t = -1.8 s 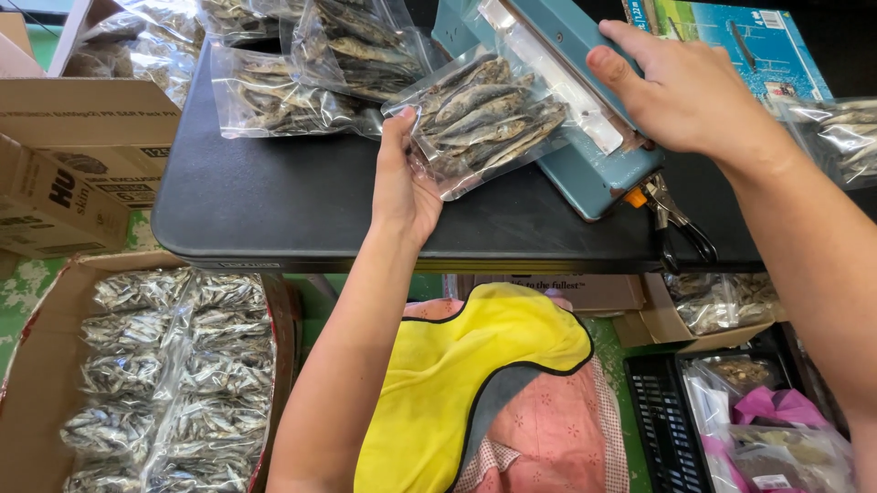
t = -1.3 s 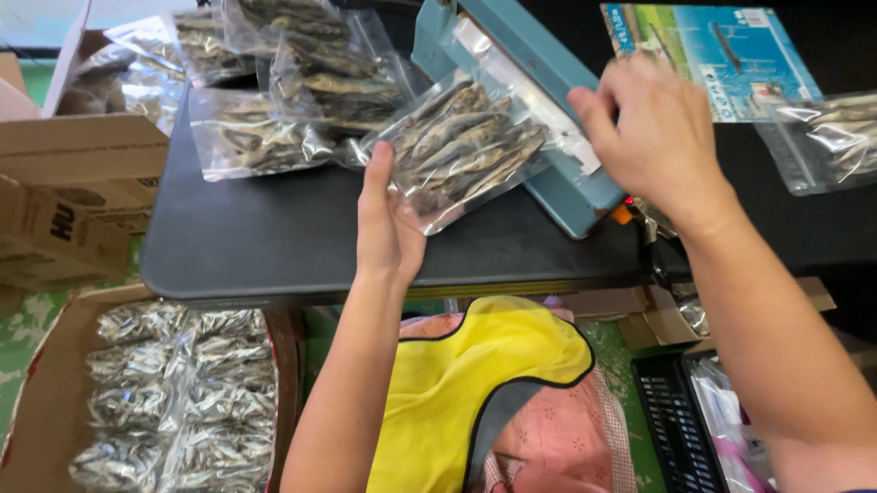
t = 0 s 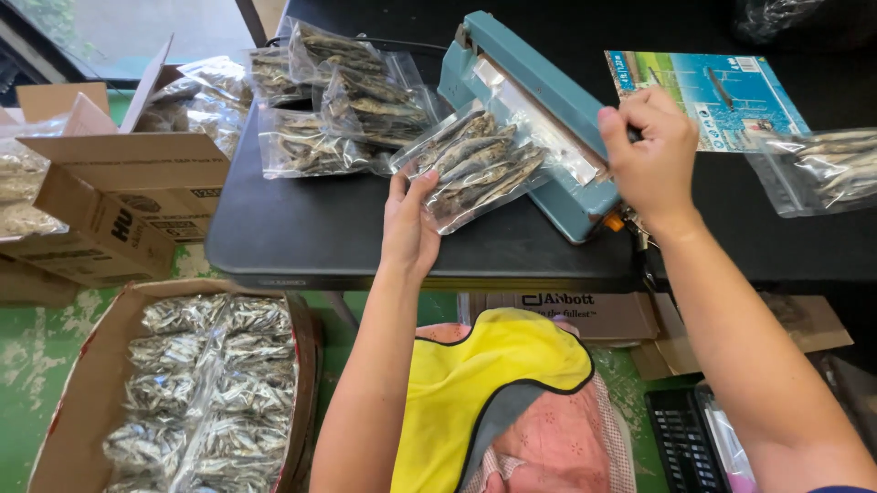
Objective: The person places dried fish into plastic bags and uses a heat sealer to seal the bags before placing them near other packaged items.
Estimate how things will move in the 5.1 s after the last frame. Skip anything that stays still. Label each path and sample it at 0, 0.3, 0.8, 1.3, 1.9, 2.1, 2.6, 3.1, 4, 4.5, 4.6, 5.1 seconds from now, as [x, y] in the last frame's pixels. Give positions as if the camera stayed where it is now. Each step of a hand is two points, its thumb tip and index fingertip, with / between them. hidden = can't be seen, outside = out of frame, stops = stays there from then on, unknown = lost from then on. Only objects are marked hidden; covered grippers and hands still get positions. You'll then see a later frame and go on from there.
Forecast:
clear bag of dried fish: [473, 167] [508, 223] [788, 231] [760, 206] [760, 206] [760, 206] hidden hidden hidden hidden hidden hidden
clear bag of dried fish: [377, 105] [377, 105] [377, 105] [377, 105] [416, 238] [437, 342] [402, 400] [400, 400] [424, 347] [410, 370] [407, 374] [393, 396]
blue heat sealer: [537, 130] [562, 296] stops
yellow and gray cloth: [480, 383] [480, 383] [480, 383] [480, 383] [480, 383] [480, 383] [480, 383] [480, 383] [470, 404] [421, 461] [418, 458] [409, 459]
left hand: [432, 175]/[419, 158] [450, 238]/[435, 199] [776, 252]/[718, 209] [479, 163]/[475, 154] [497, 288]/[478, 258] [423, 311]/[418, 282] [386, 377]/[385, 379] [381, 369]/[384, 371] [401, 354]/[401, 372] [376, 344]/[377, 356] [375, 337]/[373, 351] [393, 382]/[387, 358]
right hand: [608, 110]/[616, 137] [643, 170]/[680, 122] [822, 279]/[822, 278] [621, 271]/[598, 282] [478, 225]/[467, 214] [443, 315]/[429, 316] [406, 393]/[391, 377] [388, 398]/[410, 386] [589, 367]/[596, 372] [393, 424]/[422, 416] [385, 412]/[413, 408] [390, 389]/[381, 360]

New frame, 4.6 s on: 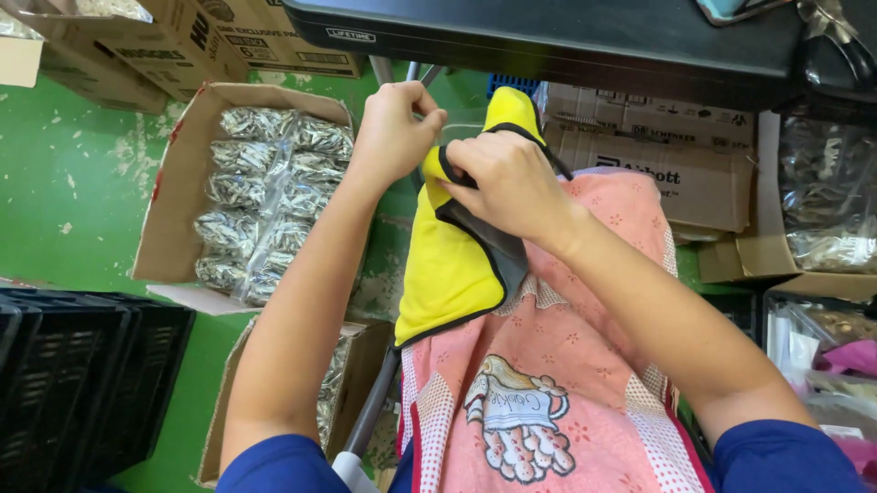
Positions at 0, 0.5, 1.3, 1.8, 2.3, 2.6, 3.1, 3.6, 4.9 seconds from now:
clear bag of dried fish: [463, 180] [442, 202] [439, 209] [452, 198] [446, 211] [443, 214] [444, 211] [448, 210] hidden
left hand: [439, 113]/[434, 127] [450, 164]/[449, 134] [454, 174]/[448, 149] [448, 173]/[439, 143] [458, 179]/[459, 158] [458, 174]/[467, 150] [455, 172]/[457, 149] [470, 170]/[467, 153] [464, 143]/[468, 136]
right hand: [440, 179]/[469, 175] [448, 158]/[445, 117] [446, 161]/[446, 107] [482, 169]/[471, 120] [468, 188]/[434, 131] [465, 170]/[439, 128] [474, 175]/[448, 118] [471, 178]/[437, 112] [474, 153]/[476, 115]

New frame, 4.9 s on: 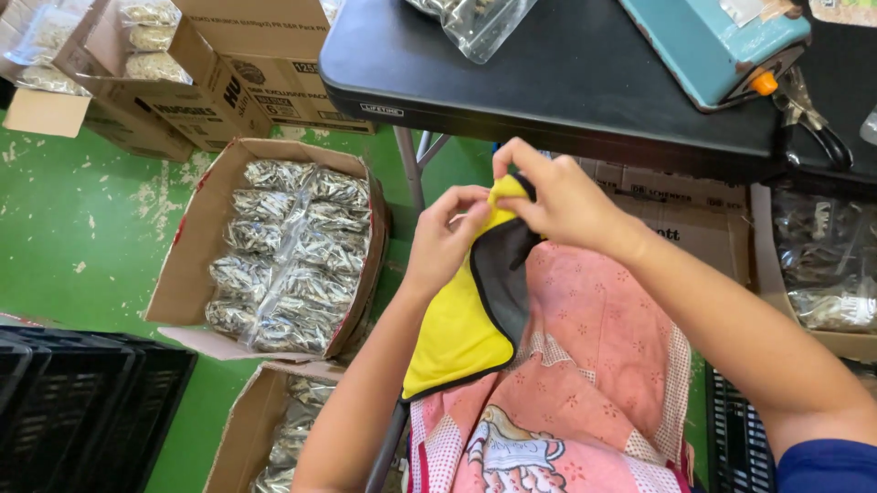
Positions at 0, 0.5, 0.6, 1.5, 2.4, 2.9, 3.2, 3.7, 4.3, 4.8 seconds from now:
clear bag of dried fish: hidden [464, 247] [473, 239] [465, 254] [476, 249] [474, 230] [469, 299] [479, 296] [475, 293] [469, 285]
yellow and gray cloth: [473, 301] [471, 305] [471, 299] [472, 302] [479, 309] [516, 296] [551, 242] stops
left hand: [484, 200]/[487, 194] [478, 215]/[474, 207] [469, 215]/[465, 206] [475, 219]/[468, 206] [445, 222]/[445, 219] [447, 222]/[444, 231] [549, 331]/[550, 325] [484, 346]/[495, 288] [482, 352]/[495, 284] [486, 347]/[500, 280]
right hand: [493, 209]/[497, 178] [496, 217]/[494, 182] [507, 217]/[506, 183] [493, 213]/[474, 179] [547, 233]/[522, 221] [633, 250]/[620, 197] [519, 286]/[515, 272] [505, 280]/[498, 272] [513, 289]/[517, 290] [506, 274]/[506, 274]

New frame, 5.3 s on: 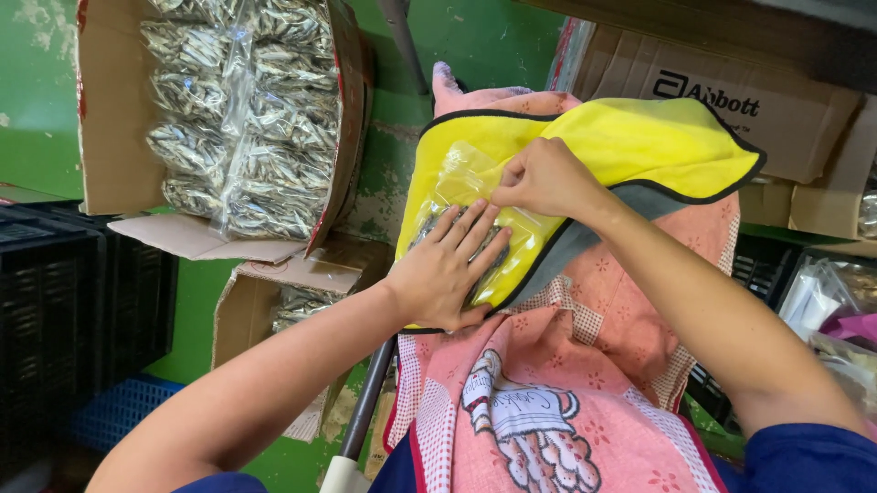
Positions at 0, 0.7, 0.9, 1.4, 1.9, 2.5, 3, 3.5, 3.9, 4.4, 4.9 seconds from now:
clear bag of dried fish: [469, 226] [462, 231] [465, 237] [476, 240] [481, 244] [479, 244] outside outside outside outside outside
left hand: [484, 307]/[511, 229] [485, 305]/[505, 223] [486, 305]/[506, 225] [490, 308]/[510, 233] [487, 317]/[510, 240] [500, 295]/[497, 213] [501, 130]/outside outside outside outside outside
right hand: [487, 200]/[506, 202] [454, 186]/[473, 184] [435, 184]/[453, 179] [450, 184]/[452, 172] [471, 195]/[472, 187] [495, 196]/[512, 198] outside unknown

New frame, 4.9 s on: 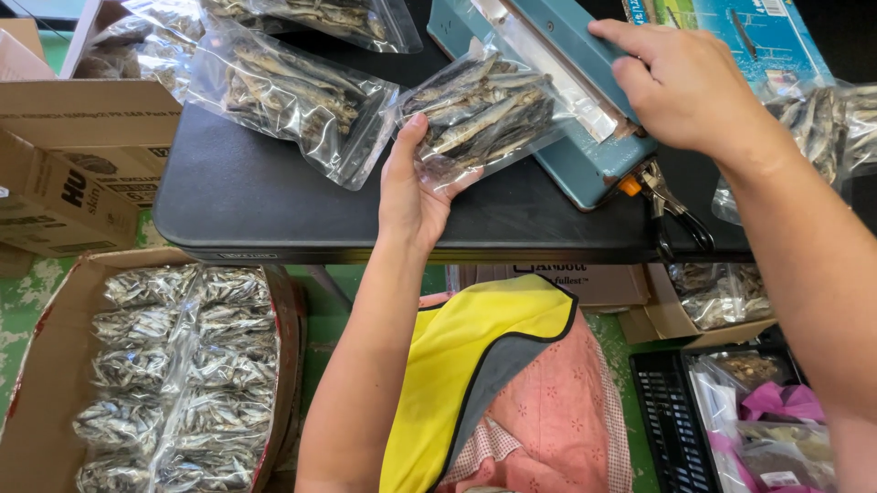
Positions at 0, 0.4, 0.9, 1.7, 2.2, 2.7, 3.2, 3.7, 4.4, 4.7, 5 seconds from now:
clear bag of dried fish: [484, 115] [479, 119] [477, 119] [483, 136] [751, 161] [758, 130] [758, 130] hidden hidden hidden hidden
clear bag of dried fish: [295, 99] [295, 99] [295, 99] [295, 99] [295, 99] [295, 99] [306, 97] [405, 387] [378, 420] [380, 407] [407, 387]
blue heat sealer: [551, 93] [546, 82] [547, 78] [588, 82] [605, 235] stops
left hand: [423, 117]/[431, 115] [423, 119]/[429, 120] [419, 118]/[427, 117] [427, 153]/[436, 143] [668, 160]/[678, 138] [572, 205]/[568, 199] [375, 171]/[370, 160] [372, 414]/[386, 414] [361, 379]/[361, 378] [337, 350]/[341, 353] [376, 370]/[377, 379]
right hand: [624, 59]/[596, 20] [642, 78]/[623, 97] [640, 76]/[619, 94] [677, 41]/[666, 8] [823, 216]/[851, 184] [782, 193]/outside [411, 211]/[419, 170] [403, 382]/[463, 341] [385, 398]/[392, 391] [386, 406]/[407, 393] [496, 378]/[483, 349]

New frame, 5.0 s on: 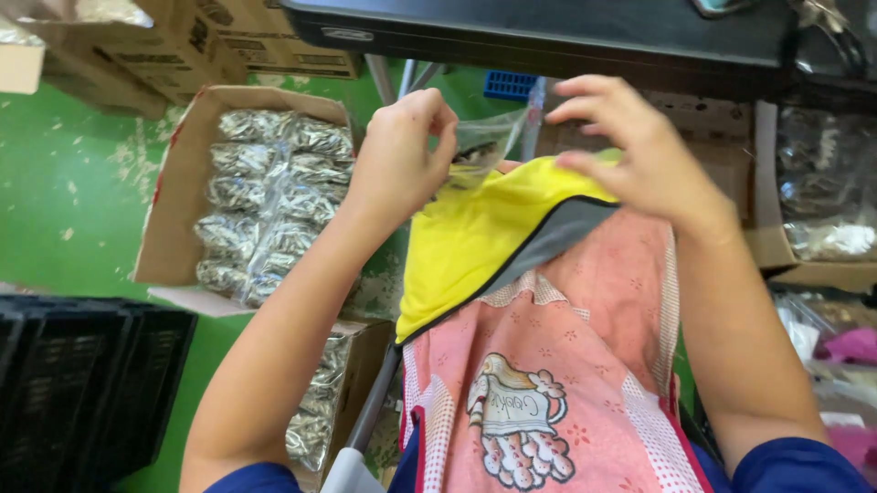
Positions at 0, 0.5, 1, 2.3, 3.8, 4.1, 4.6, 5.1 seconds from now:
clear bag of dried fish: [470, 153] [501, 165] hidden [460, 201] [457, 201] [458, 179] [455, 178] [474, 194]
yellow and gray cloth: [486, 236] [499, 236] [462, 242] [475, 250] [489, 240] [487, 249] [486, 257] [470, 272]
left hand: [444, 129]/[444, 136] [470, 133]/[470, 134] [464, 141]/[460, 145] [471, 160]/[473, 151] [463, 165]/[468, 155] [455, 159]/[453, 156] [433, 124]/[435, 117] [534, 152]/[537, 145]
right hand: [558, 161]/[551, 123] [640, 172]/[631, 166] [468, 203]/[461, 169] [480, 168]/[442, 111] [453, 150]/[474, 93] [491, 163]/[483, 106] [501, 168]/[466, 115] [445, 252]/[418, 231]

